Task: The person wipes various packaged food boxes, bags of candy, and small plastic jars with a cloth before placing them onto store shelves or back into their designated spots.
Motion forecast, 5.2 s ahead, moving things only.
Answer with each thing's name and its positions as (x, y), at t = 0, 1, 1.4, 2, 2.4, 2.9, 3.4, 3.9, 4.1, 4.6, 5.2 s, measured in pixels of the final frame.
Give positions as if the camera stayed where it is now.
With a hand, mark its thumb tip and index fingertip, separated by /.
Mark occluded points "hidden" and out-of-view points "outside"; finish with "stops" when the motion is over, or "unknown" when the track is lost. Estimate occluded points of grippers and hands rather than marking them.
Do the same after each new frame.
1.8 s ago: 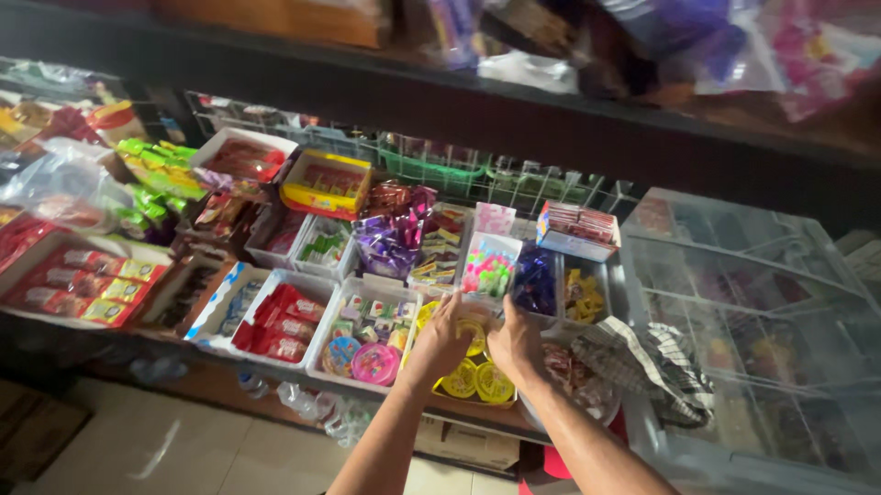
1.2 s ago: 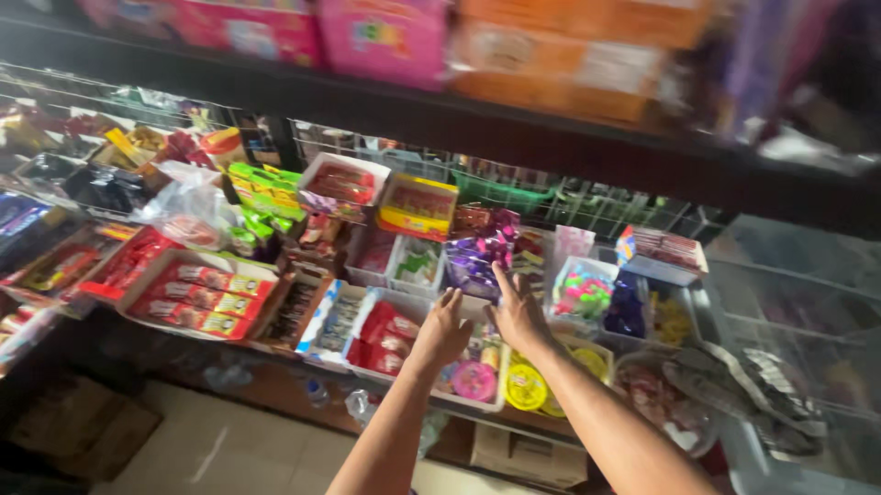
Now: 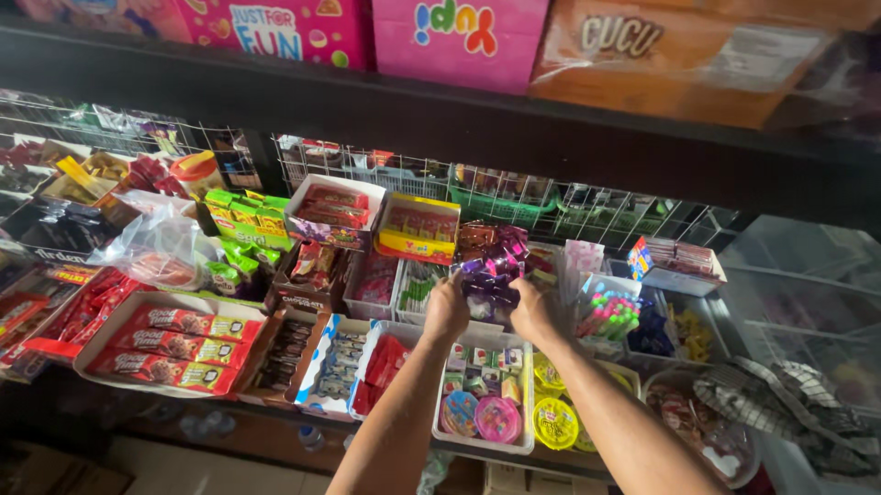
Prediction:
checkered cloth: (785, 412) (785, 412) (785, 412) (785, 412) (785, 412) (785, 412) (770, 377) (761, 397) (793, 460) outside outside
box of purple foil candies: (489, 282) (488, 264) (491, 294) (491, 294) (491, 294) (491, 294) (491, 294) (491, 294) (491, 294) hidden hidden
left hand: (458, 294)/(463, 274) (469, 269)/(466, 258) (406, 295)/(406, 272) (386, 332)/(390, 314) (317, 356)/(324, 350) (450, 416)/(449, 417) (660, 453)/(657, 418) (730, 489)/(746, 480) outside/(830, 492) outside outside
right hand: (517, 299)/(510, 283) (481, 300)/(479, 271) (460, 306)/(440, 283) (430, 329)/(406, 304) (454, 358)/(452, 336) (603, 413)/(602, 387) (835, 430)/(873, 388) (864, 456)/(863, 460) outside outside outside

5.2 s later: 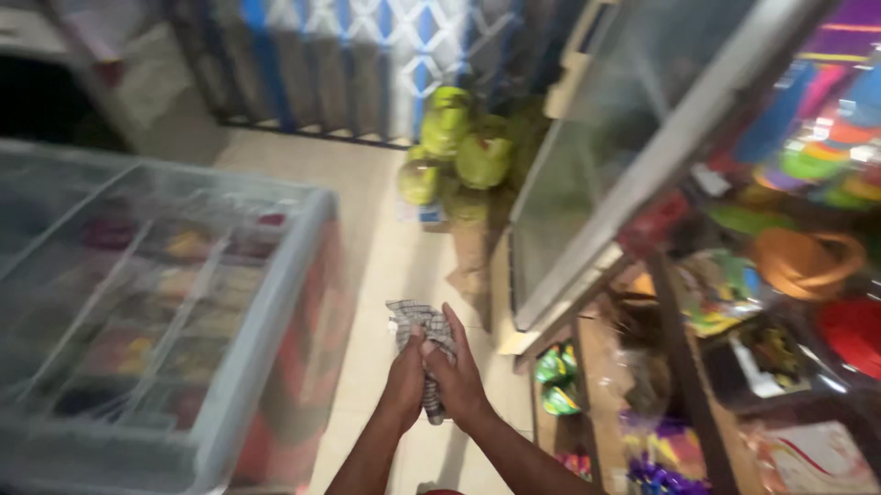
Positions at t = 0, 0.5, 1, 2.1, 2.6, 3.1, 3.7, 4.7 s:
checkered cloth: (424, 337) (522, 408) outside hidden hidden hidden hidden hidden
left hand: (414, 332)/(443, 339) (509, 435)/(515, 408) outside unknown
right hand: (429, 347)/(442, 310) (524, 437)/(554, 407) outside unknown

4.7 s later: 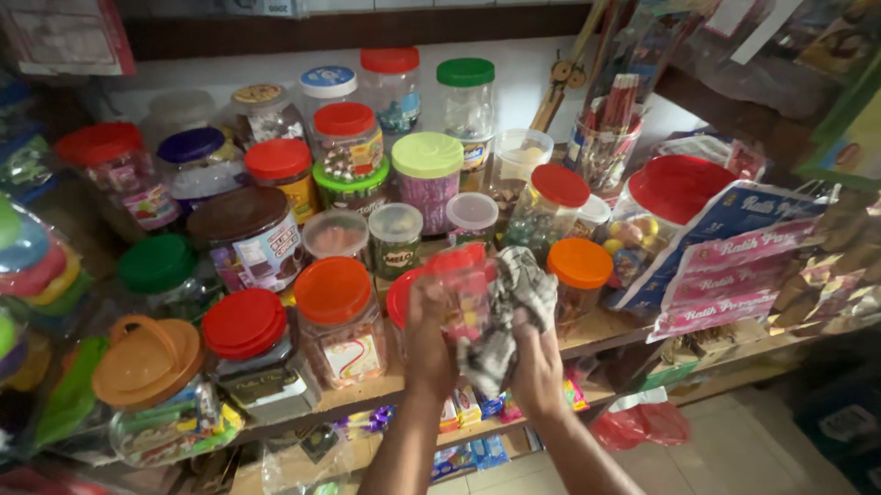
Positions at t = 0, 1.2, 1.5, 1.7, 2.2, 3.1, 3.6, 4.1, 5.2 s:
checkered cloth: (512, 309) (522, 293) (510, 290) (514, 289) (492, 352) (384, 292) (358, 349) (376, 353) (522, 241)
small red-lidded lollipop jar: (461, 289) (473, 299) (472, 300) (472, 318) (423, 316) (288, 287) (232, 307) stops
left hand: (432, 288)/(442, 274) (467, 314)/(448, 287) (444, 302)/(467, 296) (459, 316)/(472, 289) (424, 335)/(408, 285) (332, 296)/(220, 274) (366, 402)/(339, 373) (378, 406)/(333, 377) (534, 328)/(504, 296)
right hand: (522, 317)/(512, 295) (539, 284)/(506, 284) (533, 291)/(507, 278) (535, 276)/(496, 284) (503, 324)/(471, 335) (393, 324)/(394, 278) (367, 358)/(358, 330) (403, 336)/(389, 307) (540, 237)/(545, 208)

